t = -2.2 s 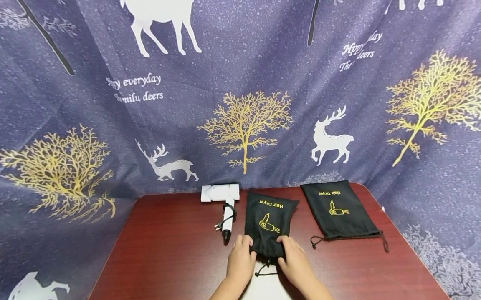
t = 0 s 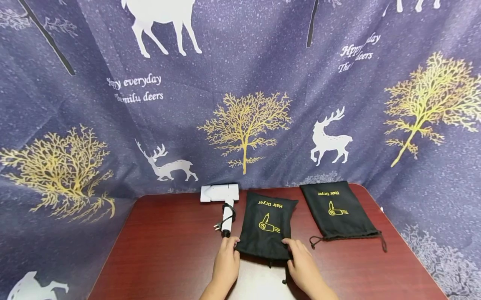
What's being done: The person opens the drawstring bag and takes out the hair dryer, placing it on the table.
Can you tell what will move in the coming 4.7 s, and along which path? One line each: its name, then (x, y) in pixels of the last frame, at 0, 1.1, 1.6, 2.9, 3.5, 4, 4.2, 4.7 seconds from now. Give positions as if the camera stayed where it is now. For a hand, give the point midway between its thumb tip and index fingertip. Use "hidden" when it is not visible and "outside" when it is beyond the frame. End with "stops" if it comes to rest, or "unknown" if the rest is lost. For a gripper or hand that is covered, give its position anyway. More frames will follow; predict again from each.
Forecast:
left hand: (236, 247) (237, 247) (237, 248) (237, 250) (245, 261) (258, 258) (258, 255) (262, 248)
right hand: (285, 253) (289, 253) (291, 252) (292, 255) (284, 256) (282, 250) (282, 247) (283, 242)

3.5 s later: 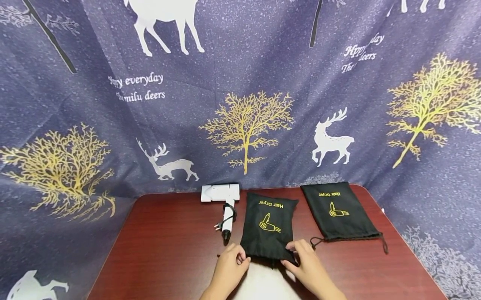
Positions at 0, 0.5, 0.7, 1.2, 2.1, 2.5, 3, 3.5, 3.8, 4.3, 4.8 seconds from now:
left hand: (246, 262) (258, 259) (259, 255) (263, 248) (268, 245) (267, 244) (264, 246) stops
right hand: (285, 257) (283, 251) (283, 248) (284, 243) (278, 247) (274, 248) (270, 254) (278, 242) (292, 231) (301, 216) (300, 213)

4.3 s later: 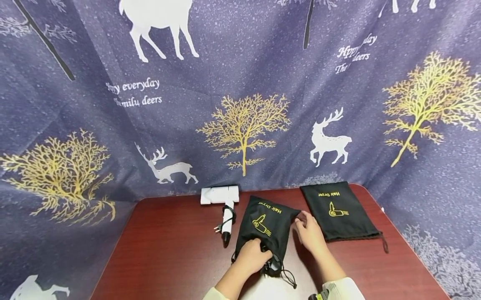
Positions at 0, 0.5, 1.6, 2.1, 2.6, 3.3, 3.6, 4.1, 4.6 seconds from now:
dark teal hair dryer: (273, 265) (273, 266) (262, 260) (261, 258) stops
left hand: (266, 248) (266, 250) (262, 251) (263, 252) (262, 253) (262, 255) (260, 254) (259, 258) (261, 258)
right hand: (300, 216) (299, 213) (302, 212) (304, 209) (305, 206) (306, 203) (307, 204) (306, 204) (300, 208)

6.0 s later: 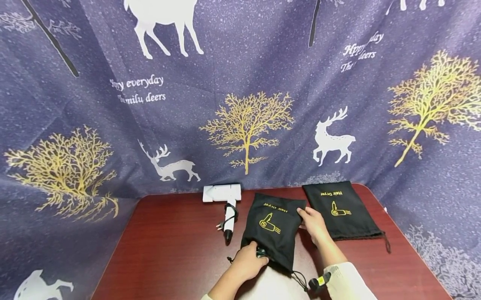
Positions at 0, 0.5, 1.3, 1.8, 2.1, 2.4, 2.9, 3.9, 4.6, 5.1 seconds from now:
black drawstring hair dryer bag: (271, 227) (274, 224) (277, 220) stops
right hand: (297, 211) (299, 207) (303, 204) (306, 202) (307, 201) (308, 200) (303, 204) (294, 218) stops

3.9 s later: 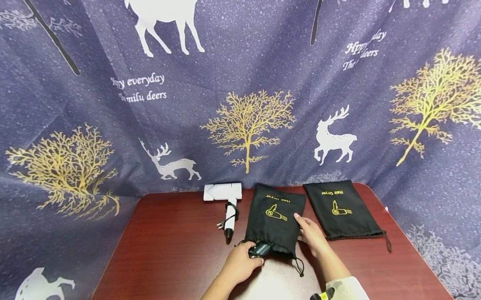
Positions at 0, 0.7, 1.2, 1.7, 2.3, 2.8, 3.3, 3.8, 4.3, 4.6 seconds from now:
black drawstring hair dryer bag: (276, 217) (278, 218) (279, 217) (282, 216) (282, 215) (283, 214) (283, 213) stops
dark teal hair dryer: (261, 250) (262, 251) (263, 252) (264, 252) (265, 252) (266, 251) (269, 251) (273, 251) (275, 252) (277, 253)
right hand: (295, 217) (295, 217) (298, 215) (299, 213) (300, 210) (301, 208) (302, 206) stops

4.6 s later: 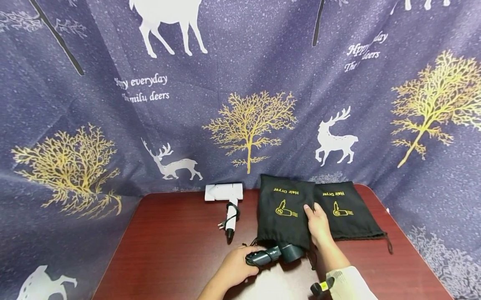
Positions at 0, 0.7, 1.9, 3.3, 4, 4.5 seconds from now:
black drawstring hair dryer bag: (286, 211) (288, 209) (291, 210) (295, 211) (299, 211) (300, 212)
dark teal hair dryer: (278, 253) (281, 257) (282, 263) (279, 268) stops
left hand: (260, 264) (258, 269) (253, 277) (249, 284) (248, 286) (245, 287)
right hand: (305, 204) (307, 203) (311, 203) (317, 203) (320, 202) (322, 203)

